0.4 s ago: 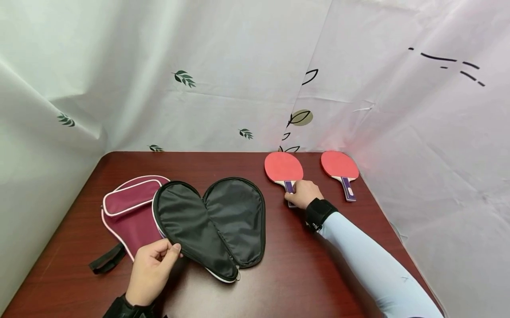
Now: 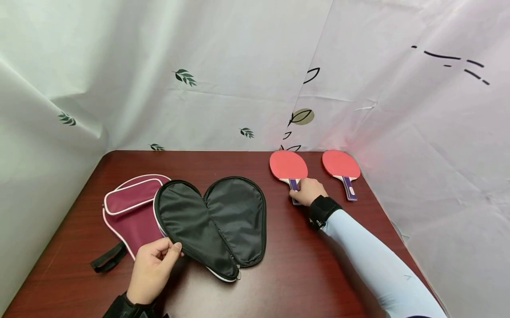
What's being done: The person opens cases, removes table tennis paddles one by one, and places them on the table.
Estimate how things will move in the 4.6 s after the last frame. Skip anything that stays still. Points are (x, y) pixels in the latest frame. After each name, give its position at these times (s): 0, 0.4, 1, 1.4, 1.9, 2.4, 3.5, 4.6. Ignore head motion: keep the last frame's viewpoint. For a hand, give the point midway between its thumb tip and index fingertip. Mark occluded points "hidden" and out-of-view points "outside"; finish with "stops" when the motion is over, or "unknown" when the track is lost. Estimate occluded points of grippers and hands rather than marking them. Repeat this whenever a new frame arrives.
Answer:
purple paddle case: (210, 224) (211, 224) (210, 226) (212, 228) (223, 223) (231, 217) (244, 217) (253, 216)
left hand: (179, 253) (180, 253) (181, 251) (185, 247) (203, 239) (215, 232) (216, 240) (212, 247)
right hand: (299, 196) (300, 196) (295, 193) (257, 217) (231, 242) (229, 247) (243, 236) (269, 230)

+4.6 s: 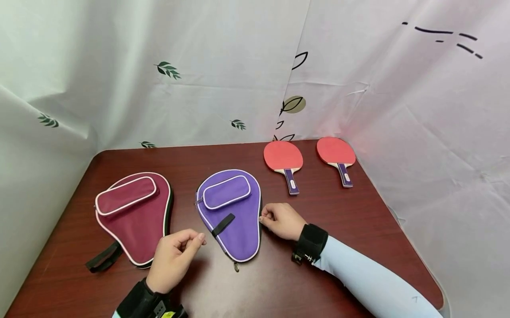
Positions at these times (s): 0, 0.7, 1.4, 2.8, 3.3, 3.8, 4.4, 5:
purple paddle case: (230, 212) (230, 212) (230, 212) (230, 212) (230, 212) (230, 212) (210, 218) (183, 219)
maroon paddle case: (135, 214) (135, 214) (141, 215) (201, 218) (216, 219) (227, 214) (241, 201) (239, 204)
left hand: (204, 243) (169, 225) (127, 197) (180, 195) (200, 196) (203, 192) (205, 224) (164, 226)
right hand: (262, 222) (264, 222) (264, 226) (229, 241) (232, 240) (244, 234) (262, 221) (259, 224)

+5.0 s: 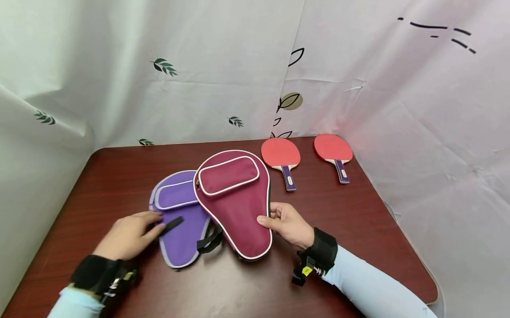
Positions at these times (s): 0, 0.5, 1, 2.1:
purple paddle case: (180, 215) (127, 219) (120, 210) (120, 210)
maroon paddle case: (236, 200) (232, 200) (226, 203) (225, 203)
left hand: (161, 223) (103, 232) (153, 216) (215, 217)
right hand: (256, 220) (251, 219) (241, 220) (257, 209)

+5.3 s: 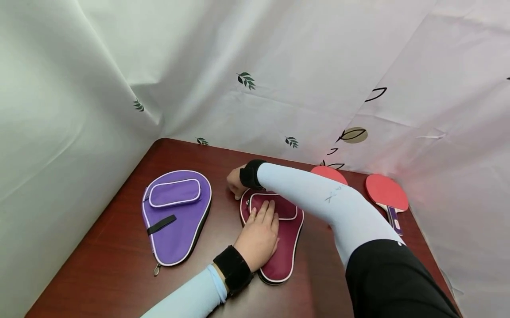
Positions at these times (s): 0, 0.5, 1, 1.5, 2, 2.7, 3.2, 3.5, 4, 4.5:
left hand: (279, 228) (279, 226) (284, 228) (282, 231) (281, 217) (279, 212) stops
right hand: (240, 198) (242, 193) (245, 197) (245, 204) (242, 197) (247, 192) (252, 189) (258, 186) (274, 183) (290, 187)

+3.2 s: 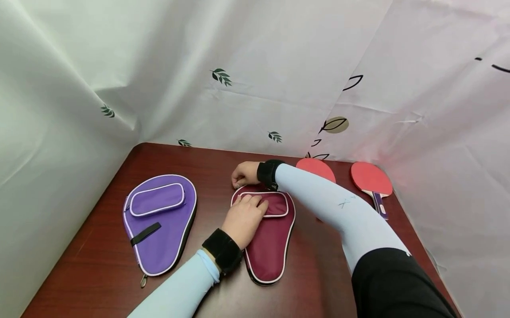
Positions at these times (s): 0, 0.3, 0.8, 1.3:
right hand: (237, 188) (243, 184) (259, 180) (275, 183)

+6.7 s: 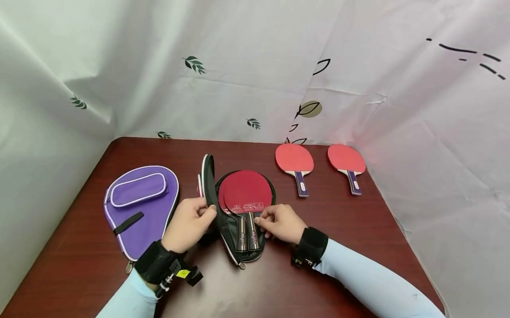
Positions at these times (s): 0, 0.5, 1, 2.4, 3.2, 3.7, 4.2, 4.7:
maroon paddle case: (223, 212) (217, 215) (213, 215) (211, 217) (203, 221) stops
dark red paddle with brown handle: (248, 196) (248, 196) (247, 196) (273, 186) (309, 183) (325, 186) (335, 189) (335, 190)
left hand: (210, 216) (185, 230) (177, 237) (176, 239) (163, 247) stops
right hand: (258, 225) (255, 231) (254, 232) (284, 220) (320, 215) (337, 217) (347, 219) (348, 220)

